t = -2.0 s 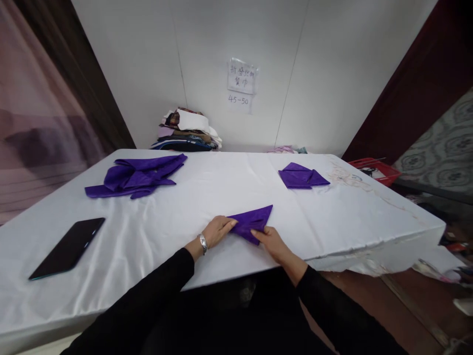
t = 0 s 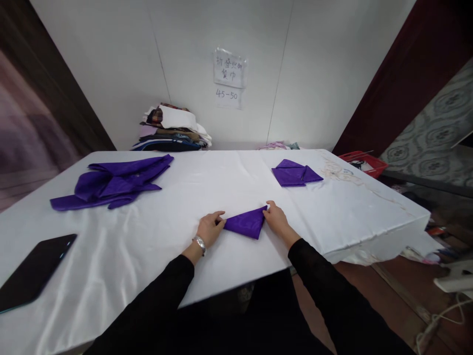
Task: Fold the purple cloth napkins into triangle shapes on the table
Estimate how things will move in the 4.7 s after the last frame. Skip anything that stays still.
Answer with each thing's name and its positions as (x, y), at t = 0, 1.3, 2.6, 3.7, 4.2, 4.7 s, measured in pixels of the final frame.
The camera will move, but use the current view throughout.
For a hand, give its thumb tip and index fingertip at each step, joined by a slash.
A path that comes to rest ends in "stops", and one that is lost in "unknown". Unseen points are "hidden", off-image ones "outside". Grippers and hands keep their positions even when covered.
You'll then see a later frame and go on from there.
left hand: (224, 220)/(226, 214) (265, 245)/(261, 221) (221, 221)/(223, 215) (220, 219)/(223, 220) (224, 215)/(226, 214) (255, 233)/(249, 215)
right hand: (265, 211)/(266, 203) (239, 224)/(237, 210) (249, 217)/(250, 204) unknown

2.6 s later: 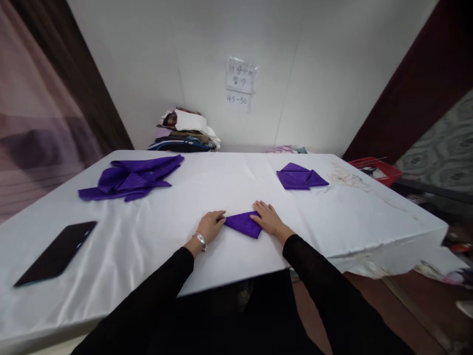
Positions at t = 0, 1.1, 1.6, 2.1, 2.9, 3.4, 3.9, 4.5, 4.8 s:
purple cloth napkin: (246, 224) (245, 223) (246, 223) (251, 223) (251, 221) (244, 209) (240, 211) stops
left hand: (223, 218)/(226, 213) (223, 216)/(226, 218) (226, 213)/(229, 212) (256, 233)/(251, 215) (239, 226)/(250, 219) (240, 205)/(242, 209) (235, 209)/(235, 200) (244, 217)/(244, 208) (244, 218)/(244, 208)

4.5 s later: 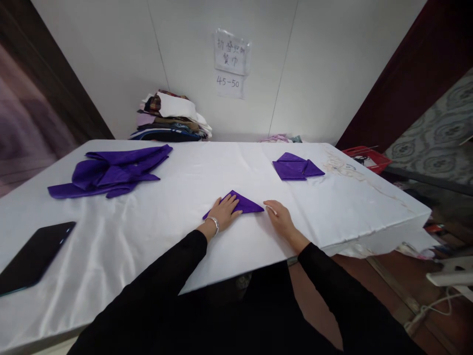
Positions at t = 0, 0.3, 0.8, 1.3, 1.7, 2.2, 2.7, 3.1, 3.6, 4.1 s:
purple cloth napkin: (236, 204) (235, 203) (234, 205) (231, 205) (231, 206) (229, 207) (232, 205) (237, 191) (235, 221) (236, 220)
left hand: (241, 211)/(239, 200) (241, 211)/(239, 201) (239, 219)/(240, 201) (241, 218)/(239, 198) (229, 220)/(223, 201) (218, 222)/(215, 204) (229, 205)/(225, 205) (227, 193)/(227, 192) (217, 230)/(228, 225) (238, 226)/(238, 212)
right hand: (266, 209)/(260, 203) (248, 225)/(248, 209) (217, 217)/(219, 198) (231, 214)/(233, 197) (236, 216)/(237, 200) (236, 217)/(237, 200) (239, 210)/(239, 195) (246, 195)/(246, 182) (254, 219)/(244, 216) (252, 219)/(245, 213)

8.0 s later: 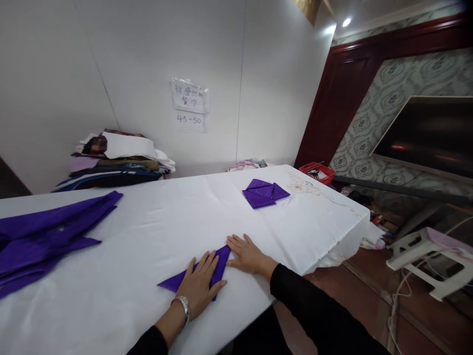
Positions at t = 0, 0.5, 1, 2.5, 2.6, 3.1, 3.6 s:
purple cloth napkin: (206, 273) (207, 273) (207, 274) (208, 289) (209, 289) (216, 290) (226, 267)
right hand: (227, 265)/(225, 242) (217, 275)/(215, 248) (222, 265)/(221, 243) (226, 268)/(217, 266) (227, 271)/(219, 270) (232, 280)/(228, 277) (230, 260)/(228, 257)

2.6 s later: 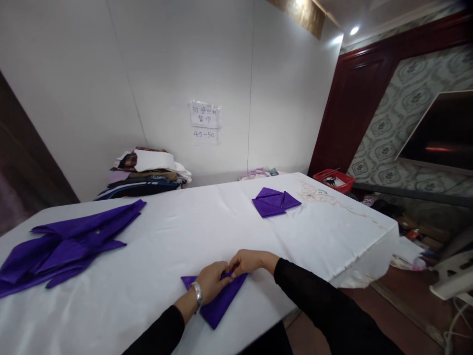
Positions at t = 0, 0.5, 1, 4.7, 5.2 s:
purple cloth napkin: (217, 297) (223, 298) (233, 274) hidden (252, 192)
left hand: (231, 278)/(229, 277) (217, 281)/(216, 281) (222, 252)/(223, 247) (240, 245)/(243, 246) (240, 245)/(242, 245)
right hand: (234, 280)/(227, 278) (239, 289)/(235, 286) (238, 268)/(236, 265) unknown

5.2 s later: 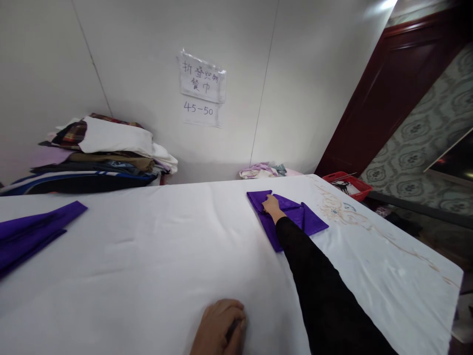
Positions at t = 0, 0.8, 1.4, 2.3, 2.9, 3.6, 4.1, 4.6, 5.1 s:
right hand: (262, 202)/(264, 197) (259, 211)/(254, 211) (254, 199)/(254, 195) (252, 201)/(254, 194) (251, 201)/(253, 194) (253, 217)/(259, 206) (258, 225)/(262, 213) (255, 223)/(258, 213) (226, 307)/(219, 275)

